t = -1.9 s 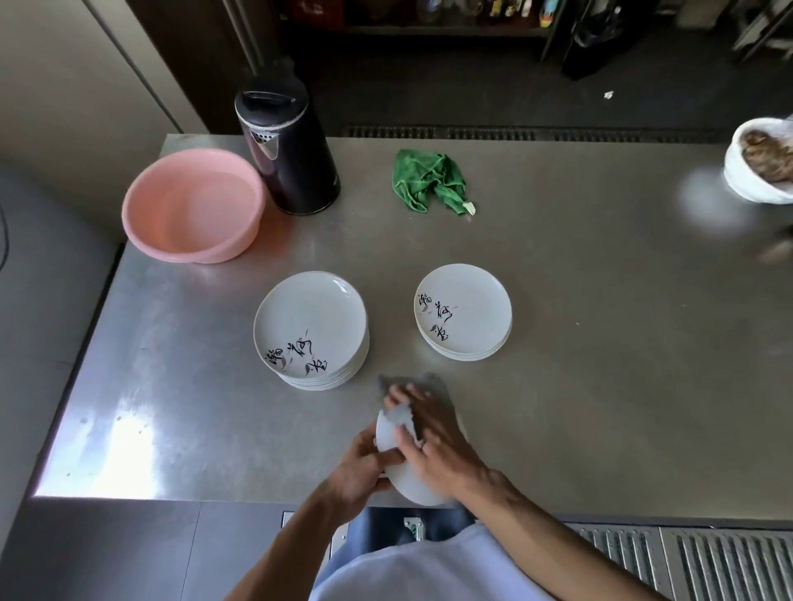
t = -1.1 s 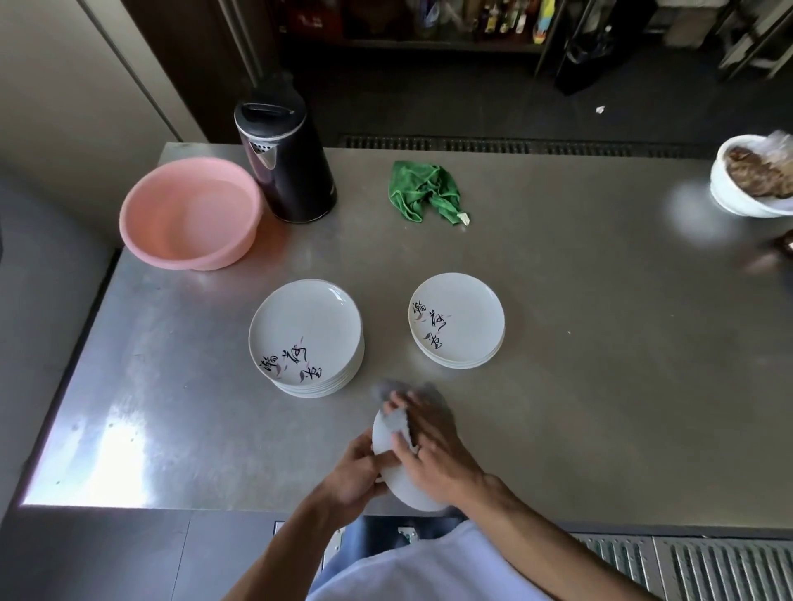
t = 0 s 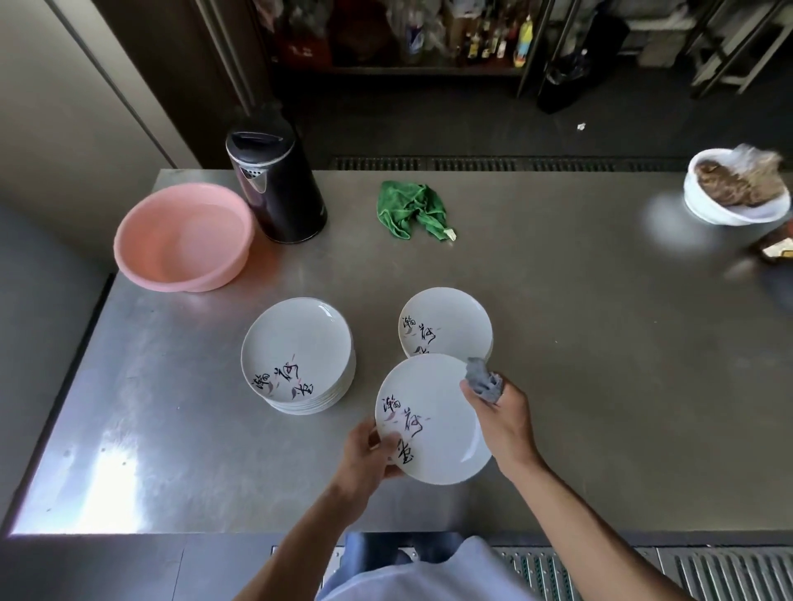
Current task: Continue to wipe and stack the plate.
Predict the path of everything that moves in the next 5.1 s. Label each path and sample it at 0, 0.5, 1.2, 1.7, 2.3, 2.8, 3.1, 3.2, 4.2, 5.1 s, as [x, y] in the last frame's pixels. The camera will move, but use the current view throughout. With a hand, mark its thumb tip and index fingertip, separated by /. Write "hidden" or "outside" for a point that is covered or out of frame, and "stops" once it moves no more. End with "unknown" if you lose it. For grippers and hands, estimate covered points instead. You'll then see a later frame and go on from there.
gray wiping cloth: [483, 380] [486, 403] [472, 407] [404, 390] [355, 356] [394, 331] [409, 391] [417, 407] [447, 455] [438, 428]
white plate with calligraphy: [436, 419] [436, 341] [447, 331] stops
white plate with calligraphy: [296, 351] [296, 351] [296, 351] [296, 351] [296, 350] [340, 369] [420, 419] [428, 433] [429, 460] [423, 441]
left hand: [396, 437]/[399, 421] [401, 368]/[400, 348] [409, 345]/[408, 340] [341, 347]/[348, 332] [249, 391]/[264, 383] [299, 395]/[290, 348] [385, 431]/[395, 389] [395, 444]/[406, 404] [394, 463]/[400, 432] [392, 461]/[389, 449]
right hand: [462, 384]/[467, 385] [492, 401]/[491, 395] [474, 391]/[481, 398] [405, 360]/[399, 358] [341, 347]/[333, 345] [392, 328]/[384, 309] [384, 439]/[387, 400] [400, 469]/[408, 410] [444, 484]/[435, 447] [426, 459]/[423, 433]

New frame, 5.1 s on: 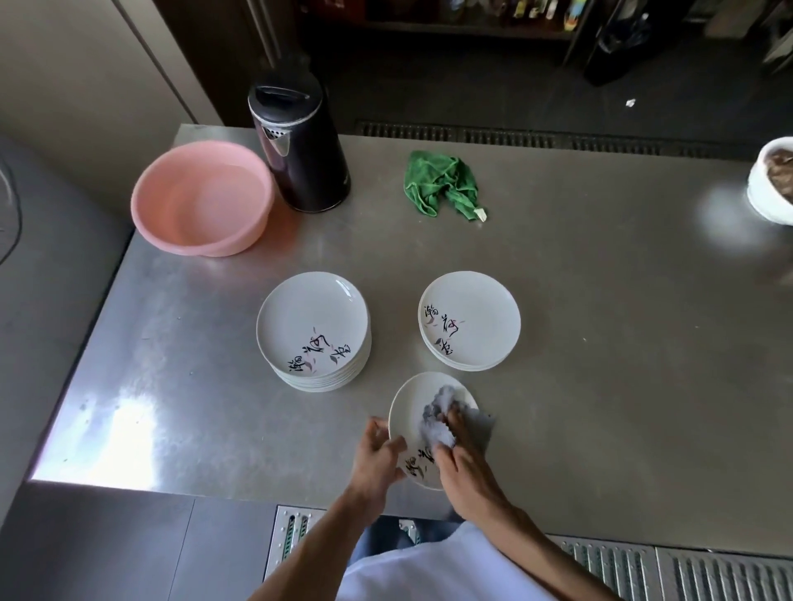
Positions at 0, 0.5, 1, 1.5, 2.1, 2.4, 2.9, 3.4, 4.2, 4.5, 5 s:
gray wiping cloth: [451, 419] [439, 412] [445, 410] [438, 409] [409, 417] [432, 408] [405, 417] [437, 413] [463, 385] [426, 421] [436, 422]
white plate with calligraphy: [434, 430] [431, 440] [431, 446] [416, 429] [429, 446] [410, 437] [428, 447] [413, 436] [426, 432] [419, 462] [423, 457]
left hand: [401, 448]/[399, 436] [405, 456]/[414, 428] [399, 461]/[400, 435] [390, 464]/[399, 434] [406, 464]/[414, 440] [395, 472]/[392, 450] [397, 470]/[407, 445] [389, 454]/[402, 433] [396, 423]/[388, 437] [392, 440]/[399, 445] [390, 433]/[396, 443]
right hand: [436, 450]/[435, 422] [425, 431]/[425, 397] [436, 448]/[429, 453] [429, 431]/[426, 407] [404, 445]/[396, 422] [427, 426]/[421, 406] [398, 445]/[395, 425] [438, 432]/[428, 414] [459, 407]/[449, 379] [419, 444]/[418, 406] [426, 448]/[429, 413]

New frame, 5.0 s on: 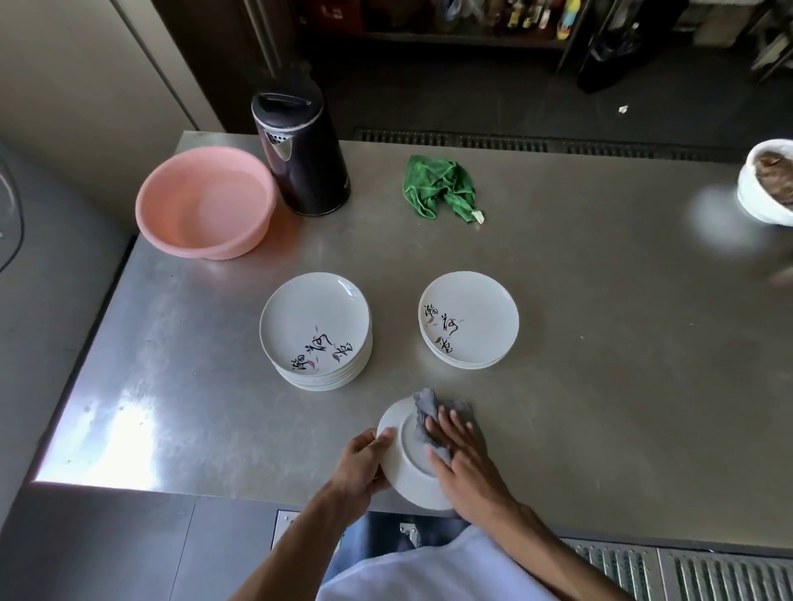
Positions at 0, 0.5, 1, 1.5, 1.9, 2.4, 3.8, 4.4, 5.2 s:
gray wiping cloth: [437, 419] [441, 423] [423, 405] [423, 401] [406, 406] [418, 401] [431, 392] [437, 391] [506, 377]
white plate with calligraphy: [425, 454] [416, 449] [419, 462] [415, 452] [414, 452] [412, 451] [416, 438] [411, 442] [453, 406]
left hand: [392, 431]/[398, 441] [381, 428]/[387, 438] [397, 435]/[401, 441] [396, 433]/[399, 425] [399, 441]/[408, 432] [400, 434]/[401, 418] [406, 444]/[406, 420] [397, 443]/[398, 422] [406, 405]/[397, 398]
right hand: [428, 445]/[431, 410] [434, 443]/[435, 413] [414, 414]/[413, 391] [424, 405]/[415, 413] [401, 414]/[399, 396] [418, 404]/[409, 388] [417, 398]/[417, 375] [432, 398]/[430, 377] [478, 379]/[490, 383]

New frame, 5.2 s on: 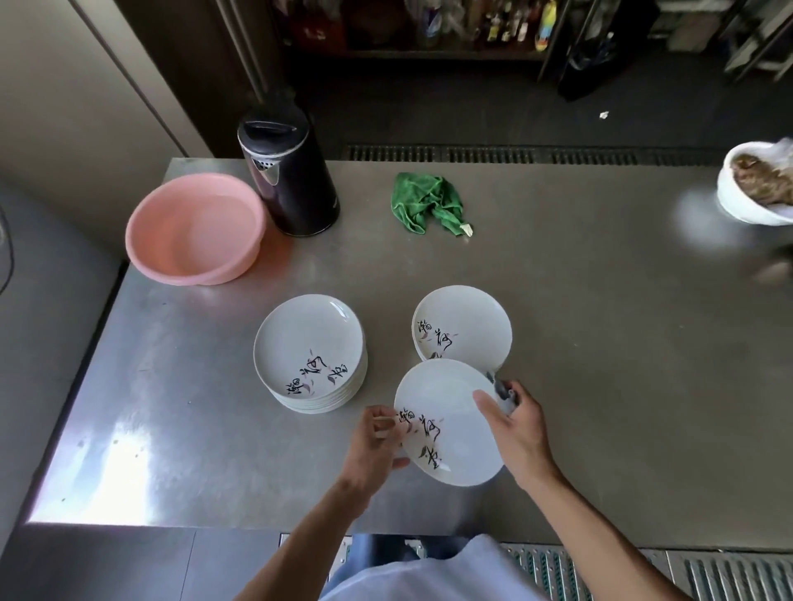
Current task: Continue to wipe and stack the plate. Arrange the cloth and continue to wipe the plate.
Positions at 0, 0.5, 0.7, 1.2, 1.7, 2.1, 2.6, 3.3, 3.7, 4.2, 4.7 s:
gray wiping cloth: [502, 392] [506, 408] [494, 408] [488, 400] [467, 390] [398, 382] [373, 374] [394, 364] [369, 381] [391, 349] [373, 339]
white plate with calligraphy: [451, 423] [457, 343] [453, 328] [455, 324] stops
left hand: [404, 424]/[395, 417] [411, 361]/[413, 347] [411, 345]/[419, 324] [413, 339]/[418, 320] [463, 366]/[463, 370] [412, 373]/[424, 366] [352, 314]/[381, 328] [379, 366]/[384, 361] [366, 398]/[351, 381] [271, 350]/[254, 335] [258, 356]/[254, 342]
right hand: [474, 394]/[486, 398] [512, 393]/[517, 373] [506, 403]/[505, 378] [493, 396]/[490, 369] [509, 338]/[466, 338] [443, 346]/[410, 362] [390, 384]/[379, 373] [386, 378]/[418, 318] [361, 383]/[399, 371] [394, 336]/[383, 335] [365, 336]/[367, 354]

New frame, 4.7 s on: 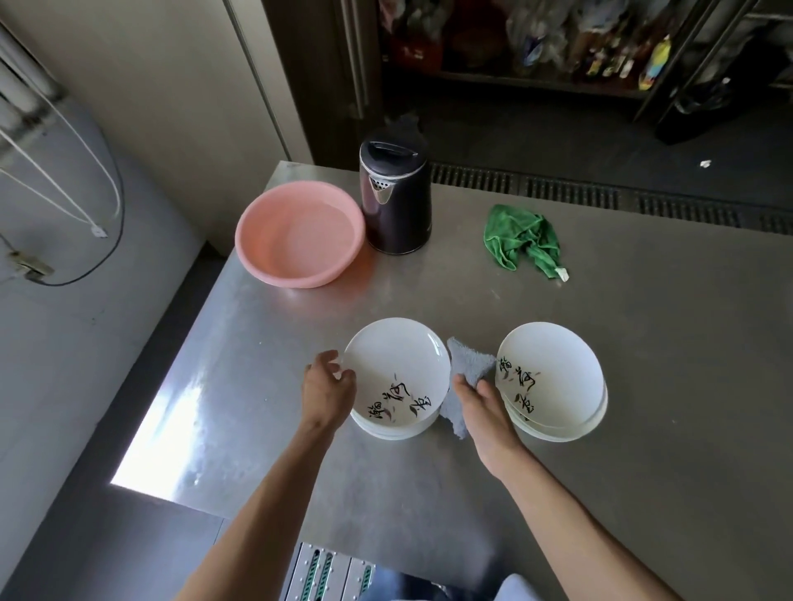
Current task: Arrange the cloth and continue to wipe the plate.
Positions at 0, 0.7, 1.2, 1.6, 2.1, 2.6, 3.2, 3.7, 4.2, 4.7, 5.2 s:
gray wiping cloth: [466, 379] [468, 376] [553, 407] [521, 477] [519, 479] [527, 478] [514, 469] [516, 468] [506, 460] [478, 469] [464, 464]
white plate with calligraphy: [395, 372] [398, 370] [493, 447] [525, 500] [509, 508] [506, 507] [489, 496] [502, 508] [482, 483] [498, 502] [486, 492]
left hand: [346, 373]/[341, 356] [351, 367]/[355, 357] [445, 445]/[464, 403] [477, 500]/[504, 461] [468, 516]/[475, 472] [466, 502]/[474, 467] [450, 521]/[452, 478] [470, 521]/[479, 502] [457, 502]/[455, 499] [475, 527]/[485, 503] [462, 508]/[466, 502]
right hand: [456, 374]/[458, 394] [462, 372]/[461, 392] [543, 429]/[545, 450] [515, 500]/[509, 452] [501, 492]/[508, 453] [510, 483]/[519, 448] [503, 488]/[508, 452] [493, 485]/[493, 449] [492, 476]/[503, 445] [484, 488]/[474, 451] [466, 484]/[451, 453]

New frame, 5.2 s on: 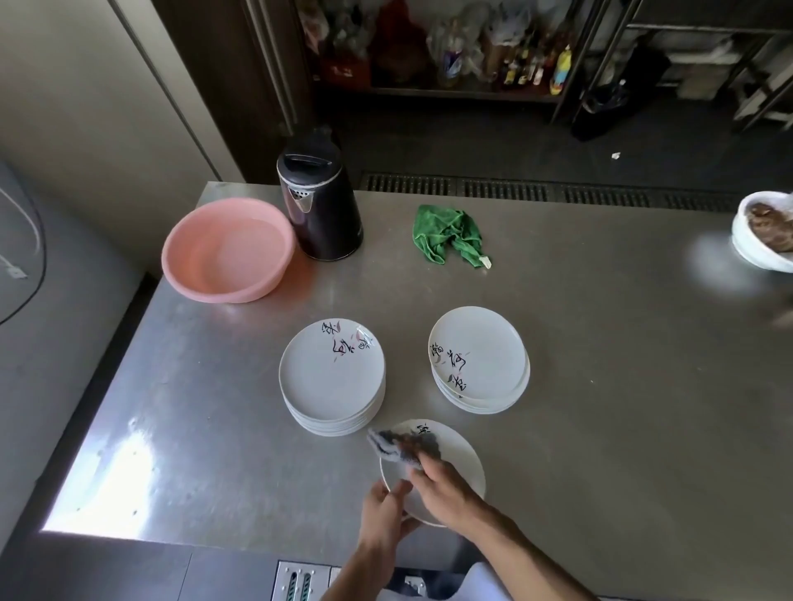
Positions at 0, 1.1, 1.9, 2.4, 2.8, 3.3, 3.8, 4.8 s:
gray wiping cloth: [405, 447] [434, 460] [442, 468] [437, 465] [447, 481] [450, 481] [440, 469] [424, 456]
white plate with calligraphy: [432, 472] [441, 445] [447, 488] [441, 484] [446, 491] [438, 486] [443, 484] [439, 504]
left hand: [408, 489]/[412, 484] [403, 438]/[403, 433] [418, 472]/[422, 477] [405, 461]/[413, 471] [415, 467]/[421, 473] [406, 465]/[413, 475] [409, 466]/[417, 473] [411, 474]/[417, 474]
right hand: [408, 465]/[392, 439] [447, 471]/[443, 473] [434, 497]/[429, 453] [422, 491]/[428, 450] [428, 502]/[436, 462] [442, 515]/[433, 484] [413, 500]/[415, 451] [420, 462]/[411, 435]

